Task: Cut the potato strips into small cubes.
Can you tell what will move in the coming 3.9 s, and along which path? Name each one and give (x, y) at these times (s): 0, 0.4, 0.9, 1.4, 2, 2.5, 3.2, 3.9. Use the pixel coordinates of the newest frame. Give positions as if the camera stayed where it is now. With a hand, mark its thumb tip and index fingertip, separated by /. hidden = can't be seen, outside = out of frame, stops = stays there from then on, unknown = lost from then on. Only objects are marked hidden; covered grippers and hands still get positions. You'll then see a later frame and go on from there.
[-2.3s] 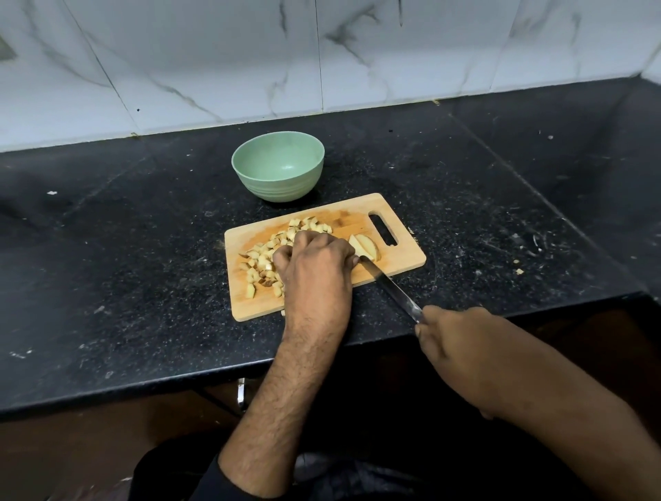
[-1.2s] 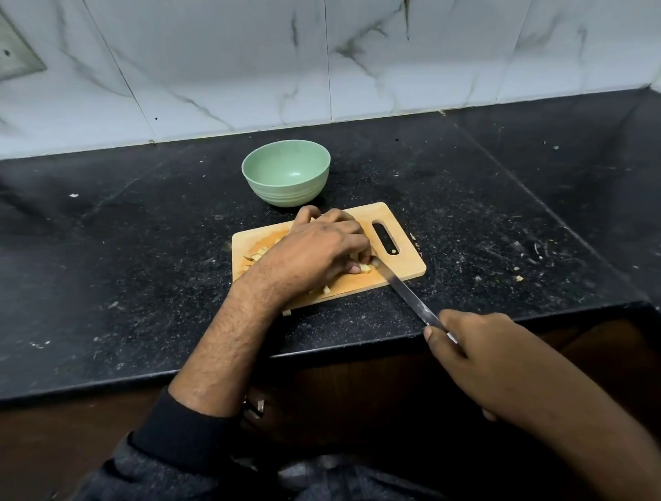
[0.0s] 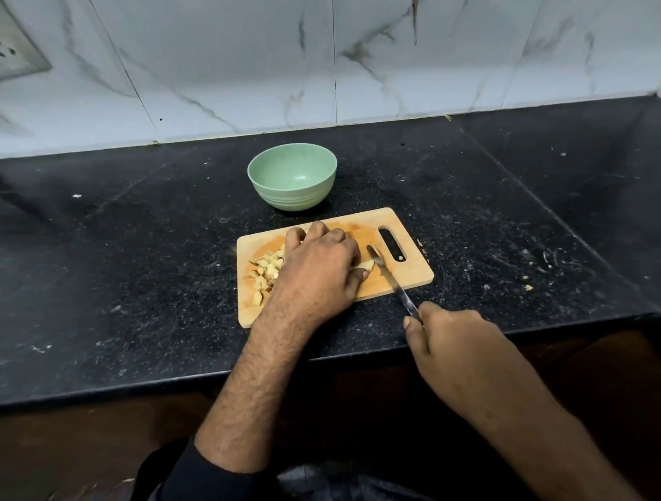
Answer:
steel kitchen knife: (406, 301) (397, 298) (399, 304) (389, 298) (386, 283) (376, 297) (372, 303) (388, 292)
left hand: (371, 263)/(357, 253) (371, 260)/(365, 250) (371, 262)/(361, 258) (362, 264)/(361, 253) (360, 271)/(353, 258) (357, 270)/(353, 267) (346, 271)/(347, 264) (343, 266)/(338, 264)
right hand: (405, 306)/(419, 329) (397, 308)/(409, 326) (403, 317)/(412, 332) (393, 309)/(403, 326) (390, 294)/(401, 316) (389, 313)/(388, 320) (378, 314)/(385, 331) (394, 305)/(407, 332)

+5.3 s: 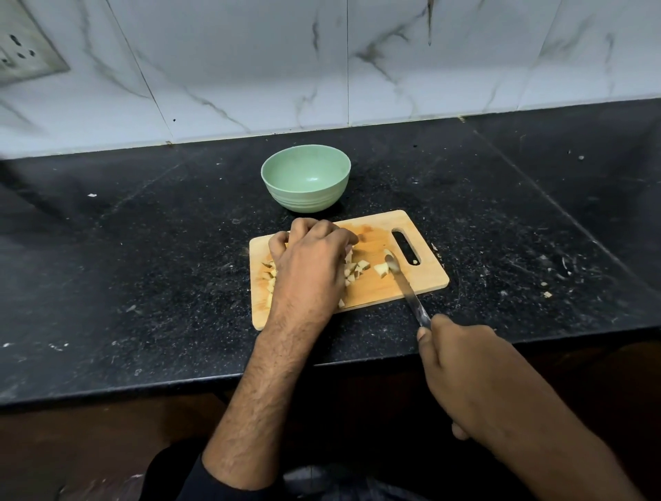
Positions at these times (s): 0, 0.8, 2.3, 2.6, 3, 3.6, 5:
steel kitchen knife: (414, 304) (372, 288) (365, 278) (371, 290) (377, 287) (413, 276) (417, 289)
left hand: (343, 244)/(355, 236) (348, 269)/(332, 237) (342, 244)/(330, 242) (328, 245)/(322, 246) (342, 248)/(334, 244) (395, 271)/(386, 243) (392, 269)/(385, 252)
right hand: (424, 313)/(428, 340) (376, 304)/(379, 325) (369, 288)/(376, 312) (378, 301)/(385, 332) (380, 298)/(389, 328) (415, 288)/(424, 316) (419, 298)/(429, 325)

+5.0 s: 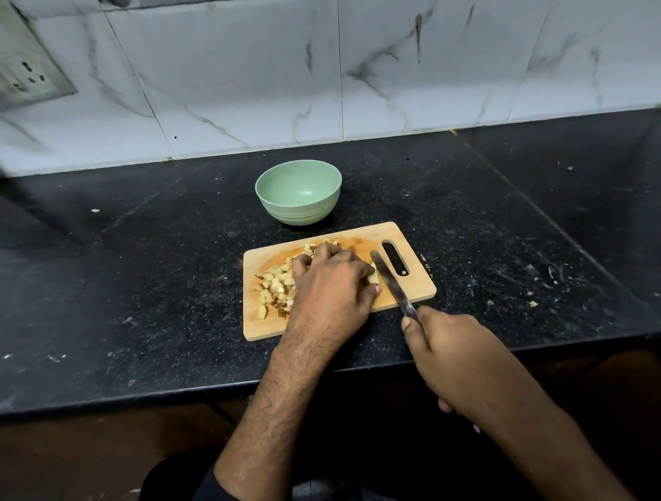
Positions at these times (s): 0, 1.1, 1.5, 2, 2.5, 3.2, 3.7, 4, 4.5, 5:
steel kitchen knife: (402, 300) (391, 293) (413, 320) (393, 301) (402, 314) (437, 309) (429, 314) (420, 312) (401, 302) (404, 310)
potato strip: hidden hidden (373, 271) (372, 270) (370, 268) (376, 276) (372, 286) (369, 282) (365, 275) (362, 276)
left hand: (380, 280)/(374, 263) (375, 273)/(372, 267) (376, 275)/(369, 270) (370, 272)/(368, 268) (369, 270)/(367, 270) (393, 273)/(379, 260) (378, 285)/(380, 276) (378, 284)/(368, 280) (362, 276)/(364, 257) (365, 275)/(360, 261)
right hand: (403, 308)/(414, 334) (397, 303)/(401, 316) (423, 334)/(430, 353) (395, 311)/(398, 316) (414, 326)/(422, 351) (443, 321)/(462, 355) (434, 324)/(455, 356) (424, 322)/(445, 351) (407, 311)/(415, 326) (418, 323)/(419, 335)

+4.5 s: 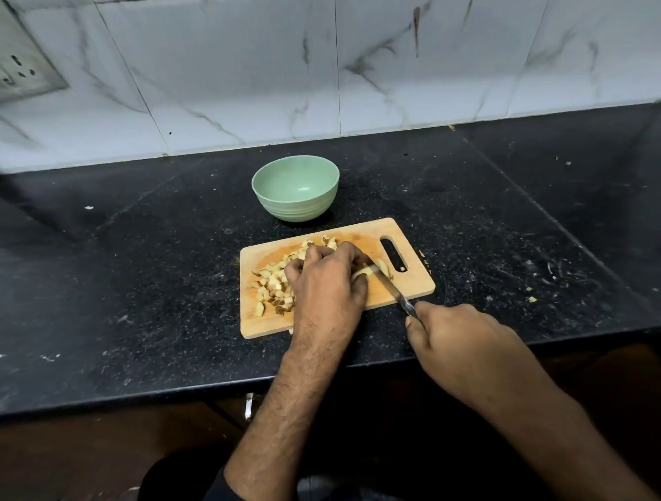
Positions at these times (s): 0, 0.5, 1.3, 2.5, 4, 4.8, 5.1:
steel kitchen knife: (400, 299) (403, 307) (390, 299) (385, 302) (405, 310) (392, 299) (356, 295)
potato strip: (364, 272) (360, 273) (361, 273) (363, 272) (359, 274) (362, 266) (333, 257)
left hand: (361, 272)/(363, 254) (364, 272)/(358, 257) (361, 272)/(356, 261) (351, 275)/(348, 255) (351, 269)/(341, 243) (351, 261)/(349, 255) (327, 249)/(329, 244)
right hand: (406, 308)/(414, 323) (418, 320)/(418, 332) (399, 308)/(399, 318) (395, 311)/(397, 324) (418, 321)/(439, 349) (397, 315)/(405, 346) (360, 309)/(369, 339)

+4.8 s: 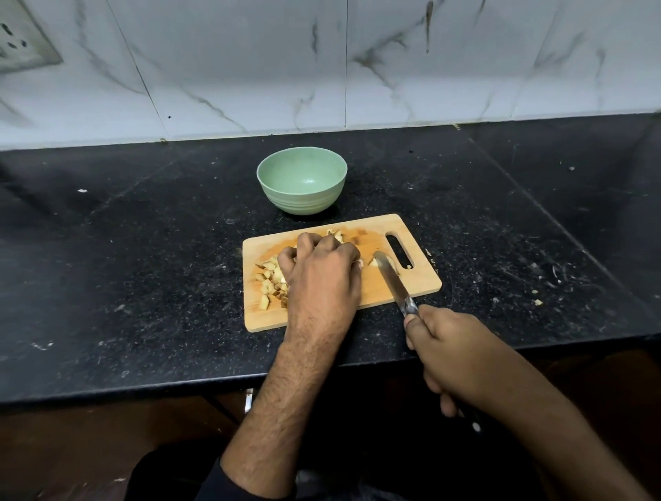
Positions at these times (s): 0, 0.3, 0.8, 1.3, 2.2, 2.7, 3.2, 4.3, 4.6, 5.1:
steel kitchen knife: (402, 296) (365, 292) (361, 290) (391, 276) (420, 284) (404, 295) (404, 294) (432, 319) (440, 302) (428, 306)
curved potato wedge: (391, 263) (391, 263) (391, 263) hidden hidden (377, 273) hidden (376, 269) (378, 268) (381, 266)
potato strip: (372, 262) (343, 252) hidden hidden hidden hidden hidden hidden hidden hidden
left hand: (359, 256)/(356, 250) (335, 243)/(337, 238) (322, 251)/(328, 235) (341, 245)/(341, 243) (386, 266)/(378, 252) (381, 270)/(376, 252) (384, 271)/(375, 260) (385, 269)/(382, 249) (388, 274)/(376, 255) (374, 266)/(378, 249)
right hand: (407, 313)/(414, 345) (370, 305)/(377, 336) (366, 301)/(373, 318) (396, 290)/(398, 304) (426, 299)/(438, 324) (409, 305)/(421, 331) (414, 305)/(420, 330) (445, 328)/(465, 361) (449, 316)/(466, 346) (438, 318)/(464, 348)

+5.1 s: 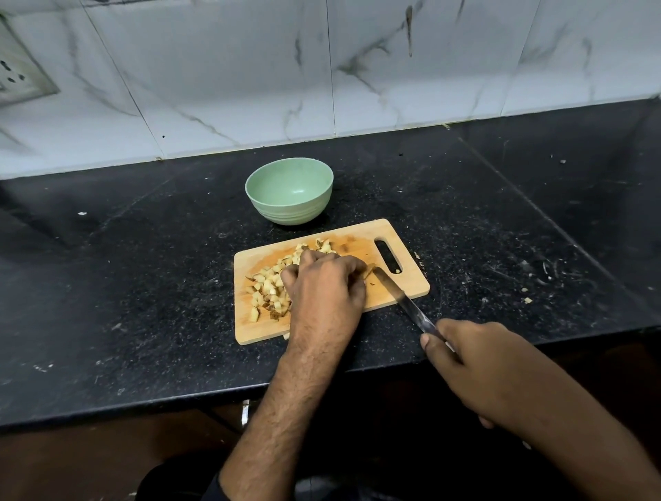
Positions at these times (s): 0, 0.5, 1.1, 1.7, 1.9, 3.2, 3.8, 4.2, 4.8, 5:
steel kitchen knife: (413, 311) (407, 304) (403, 303) (407, 309) (393, 304) (382, 305) (379, 301) (407, 332) (422, 308) (421, 313)
left hand: (361, 273)/(365, 256) (360, 273)/(363, 256) (368, 271)/(363, 260) (350, 272)/(357, 268) (362, 274)/(355, 266) (360, 274)/(359, 273) (358, 272)/(357, 269) (359, 274)/(355, 269) (383, 269)/(341, 236) (359, 271)/(329, 227)
right hand: (423, 323)/(450, 352) (416, 319)/(440, 346) (409, 313)/(435, 338) (413, 321)/(437, 352) (395, 314)/(412, 342) (384, 314)/(392, 335) (385, 313)/(385, 325) (414, 347)/(429, 380) (431, 326)/(451, 356) (429, 327)/(450, 355)

